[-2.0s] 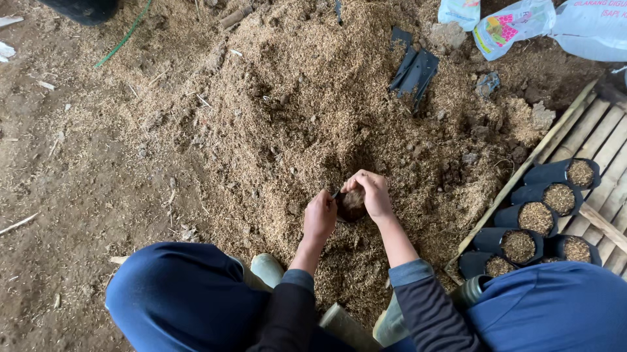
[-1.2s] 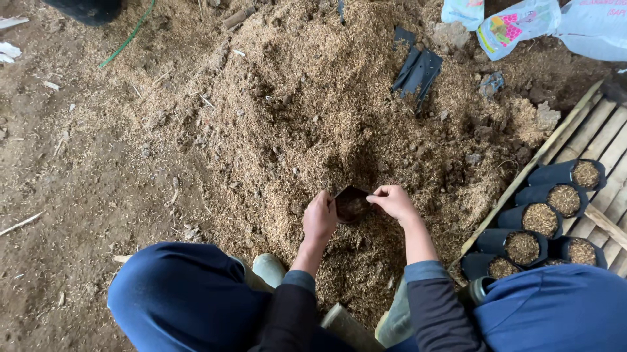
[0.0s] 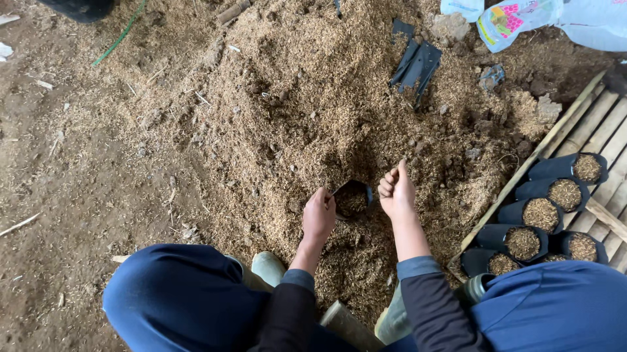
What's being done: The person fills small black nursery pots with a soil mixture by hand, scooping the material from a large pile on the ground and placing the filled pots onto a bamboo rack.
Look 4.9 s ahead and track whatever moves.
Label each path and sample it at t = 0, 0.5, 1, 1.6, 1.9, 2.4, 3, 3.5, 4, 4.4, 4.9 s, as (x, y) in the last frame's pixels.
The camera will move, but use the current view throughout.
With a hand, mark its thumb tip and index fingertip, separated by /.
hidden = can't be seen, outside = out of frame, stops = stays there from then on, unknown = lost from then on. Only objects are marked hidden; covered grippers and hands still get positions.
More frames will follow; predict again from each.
right hand: (403, 160)/(394, 174) (368, 161)/(365, 181) (362, 187)/(372, 184) (381, 186)/(376, 187) (354, 217)/(362, 207) (396, 183)/(392, 187) (372, 159)/(365, 180) (353, 170)/(345, 188) (362, 200)/(370, 195) (364, 199)/(367, 198) (380, 193)/(378, 170)

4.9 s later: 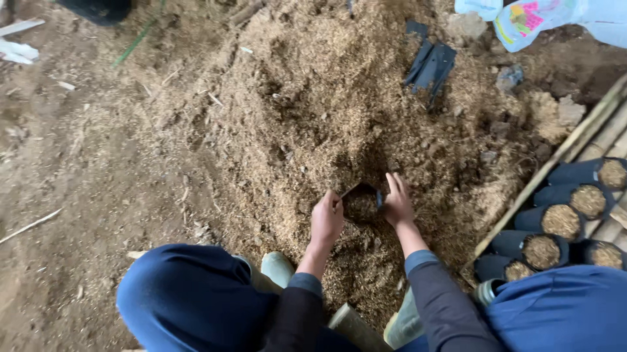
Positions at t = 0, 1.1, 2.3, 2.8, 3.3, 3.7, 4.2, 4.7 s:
right hand: (391, 195)/(388, 172) (412, 160)/(403, 177) (356, 198)/(355, 193) (405, 174)/(400, 183) (389, 157)/(386, 180) (375, 164)/(370, 186) (374, 204)/(378, 202) (380, 200)/(382, 199)

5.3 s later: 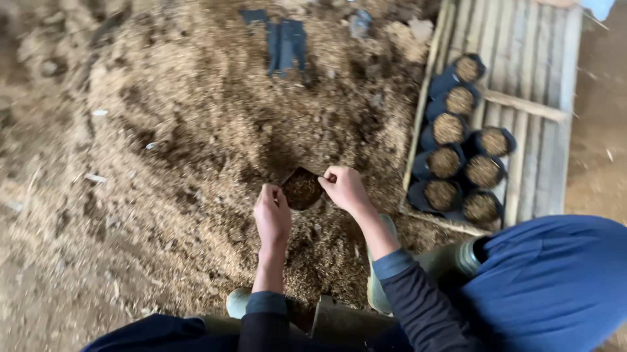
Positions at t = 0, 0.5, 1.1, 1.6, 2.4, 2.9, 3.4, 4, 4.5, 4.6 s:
black plastic nursery pot: (302, 190) (445, 122) (539, 82) (514, 103) (508, 108) (481, 117) stops
black plastic nursery pot: (292, 46) (292, 46) (292, 46) (292, 46) (292, 46) (292, 46) (292, 46) (277, 24) (246, 134) (253, 146)
left hand: (278, 193)/(279, 193) (419, 116)/(419, 118) (507, 76)/(529, 57) (492, 98)/(499, 93) (483, 109)/(487, 102) (287, 137)/(287, 138) (232, 151)/(231, 150) (231, 144)/(231, 141) (265, 162)/(250, 145) (265, 176)/(256, 164)
right hand: (322, 181)/(323, 184) (468, 122)/(465, 122) (561, 84)/(565, 88) (528, 109)/(527, 111) (518, 114)/(522, 118) (411, 102)/(413, 98) (295, 76)/(301, 75) (294, 33)/(294, 32) (263, 132)/(270, 127) (262, 146)/(269, 141)

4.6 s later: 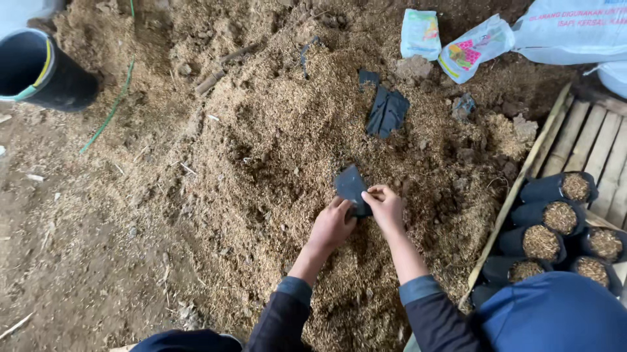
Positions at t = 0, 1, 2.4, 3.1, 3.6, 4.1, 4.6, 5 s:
black plastic nursery pot: (354, 191) (348, 246) (292, 188) (292, 189) (292, 192) (299, 193) (295, 199) (299, 192)
left hand: (355, 222)/(351, 209) (333, 242)/(332, 234) (275, 203)/(268, 197) (273, 204)/(268, 196) (273, 206)/(267, 198) (280, 204)/(276, 197) stops
right hand: (361, 193)/(367, 190) (362, 234)/(360, 231) (305, 199)/(308, 181) (300, 258)/(290, 222) (326, 214)/(315, 190) (317, 248)/(310, 227) (292, 253)/(282, 226) (310, 283)/(296, 270)

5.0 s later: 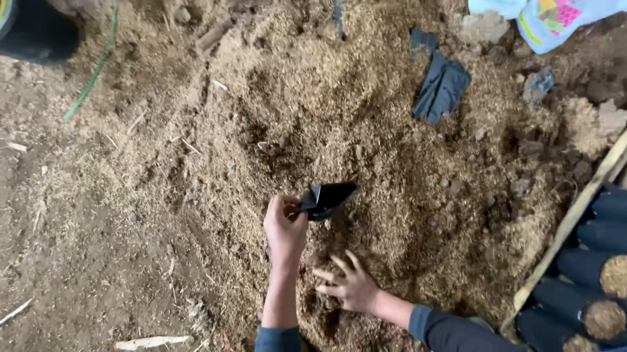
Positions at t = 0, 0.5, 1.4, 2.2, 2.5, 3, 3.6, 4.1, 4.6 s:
black plastic nursery pot: (326, 199) (322, 192) (334, 189) (348, 214) (364, 241) (376, 272) (373, 277) (371, 268) (377, 266)
left hand: (300, 214)/(298, 205) (310, 215)/(305, 208) (318, 213)/(315, 200) (325, 230)/(319, 225) (340, 257)/(339, 246) (362, 282)/(352, 269) (346, 278)/(345, 255) (344, 271)/(341, 262) (352, 267)/(349, 262)
right hand: (331, 299)/(317, 287) (340, 202)/(342, 195) (390, 229)/(364, 229) (364, 268)/(355, 255) (401, 218)/(396, 230) (394, 270)/(391, 259) (386, 291)/(396, 269) (403, 279)/(399, 269) (390, 242)/(400, 243)

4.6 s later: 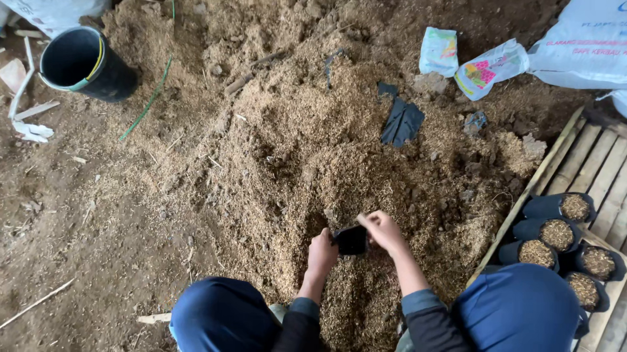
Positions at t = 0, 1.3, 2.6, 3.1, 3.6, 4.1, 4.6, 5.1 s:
left hand: (334, 244)/(332, 242) (342, 234)/(338, 229) stops
right hand: (357, 217)/(367, 223) (390, 175)/(386, 189) (348, 231)/(354, 220) (372, 202)/(374, 196) (353, 199)/(363, 187) (382, 185)/(381, 195) (380, 198)/(375, 209) (356, 218)/(350, 227)

